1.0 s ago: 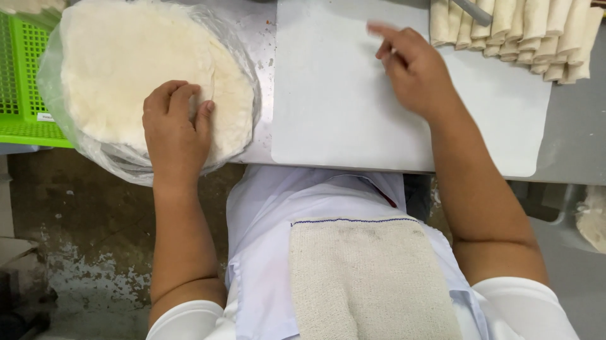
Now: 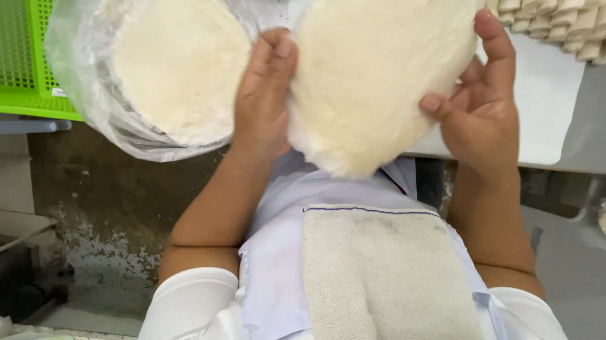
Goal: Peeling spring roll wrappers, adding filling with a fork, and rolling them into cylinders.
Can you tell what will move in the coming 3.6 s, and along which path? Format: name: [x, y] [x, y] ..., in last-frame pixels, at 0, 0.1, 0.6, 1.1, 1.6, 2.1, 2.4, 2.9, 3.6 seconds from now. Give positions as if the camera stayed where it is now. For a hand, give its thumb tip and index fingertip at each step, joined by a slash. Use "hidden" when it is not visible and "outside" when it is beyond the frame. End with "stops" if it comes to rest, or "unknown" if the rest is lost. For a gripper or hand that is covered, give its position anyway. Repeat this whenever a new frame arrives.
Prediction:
thin stack of round spring roll wrappers: [379, 76] [397, 69] [400, 91] [403, 97] [400, 104] [379, 119] [388, 119] [367, 117] [286, 90]
single translucent spring roll wrapper: hidden hidden hidden hidden [360, 132] [400, 123] [395, 123] [382, 117] [429, 89]
left hand: [287, 49]/[286, 47] [315, 62]/[319, 66] [344, 129]/[349, 85] [349, 142]/[346, 92] [343, 137]/[345, 91] [337, 141]/[354, 98] [341, 145]/[366, 105] [360, 106]/[342, 68] [237, 62]/[226, 32]
right hand: [430, 102]/[480, 20] [441, 93]/[476, 42] [361, 140]/[363, 115] [352, 153]/[356, 132] [371, 136]/[369, 135] [426, 117]/[425, 116] [381, 128]/[397, 94] [397, 105]/[384, 96] [518, 76]/[521, 46]

